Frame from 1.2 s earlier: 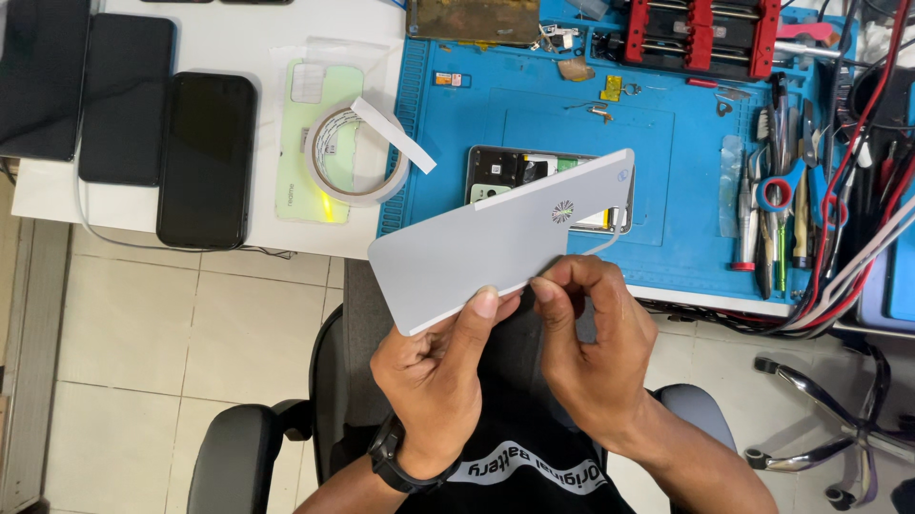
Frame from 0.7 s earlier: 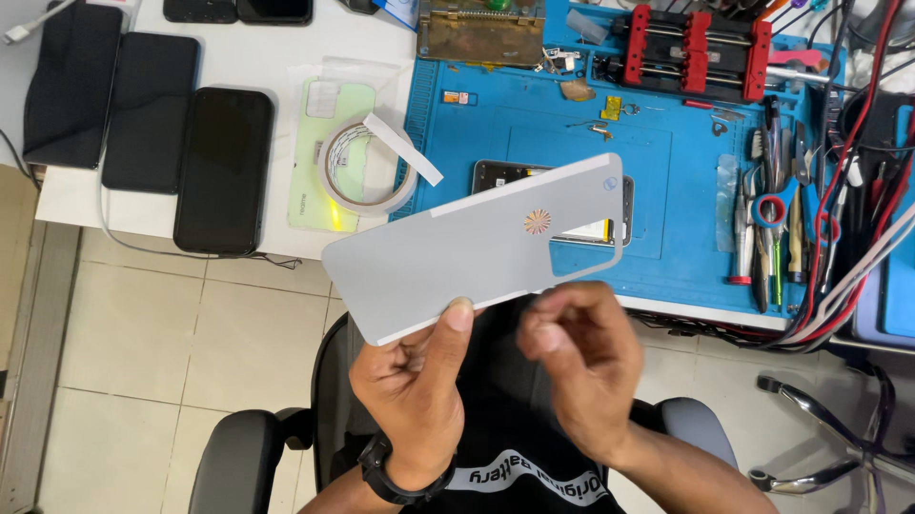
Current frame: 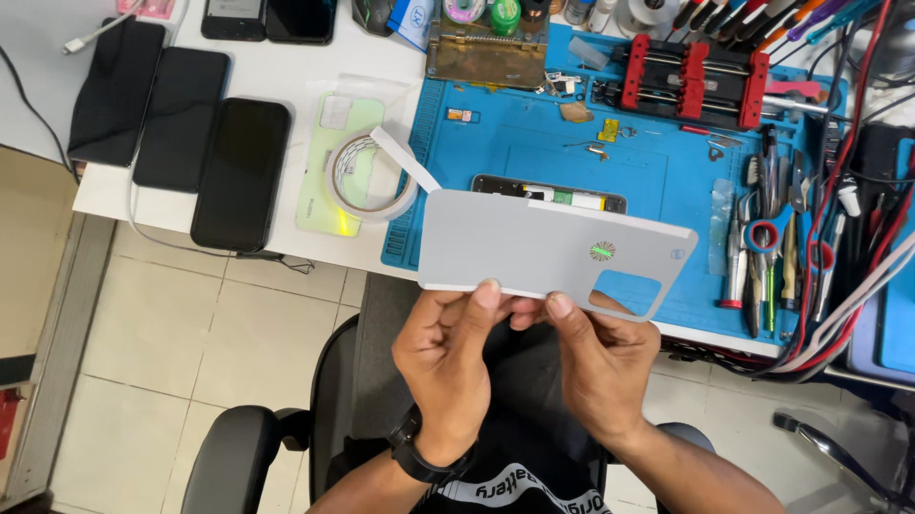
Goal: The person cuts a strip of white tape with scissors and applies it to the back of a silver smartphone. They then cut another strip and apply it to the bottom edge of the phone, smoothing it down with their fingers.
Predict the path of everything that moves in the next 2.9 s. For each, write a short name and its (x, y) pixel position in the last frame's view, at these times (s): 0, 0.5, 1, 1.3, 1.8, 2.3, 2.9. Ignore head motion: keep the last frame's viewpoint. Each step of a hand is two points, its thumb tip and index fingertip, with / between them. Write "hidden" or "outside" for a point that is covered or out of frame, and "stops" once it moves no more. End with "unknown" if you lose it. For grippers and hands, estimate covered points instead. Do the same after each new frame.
silver phone back cover: (555, 253) (558, 234) (514, 311) (501, 325) (550, 248) stops
left hand: (487, 290)/(490, 296) (451, 268)/(485, 276) (473, 265)/(477, 251) (450, 258)/(462, 286) (405, 229)/(399, 207) (408, 184)/(425, 175) (419, 172)/(424, 171)
right hand: (553, 301)/(530, 304) (583, 273)/(564, 285) (550, 290)/(553, 315) (531, 302)/(538, 325) (561, 210)/(553, 209) (755, 210)/(745, 201) (834, 277)/(830, 262)

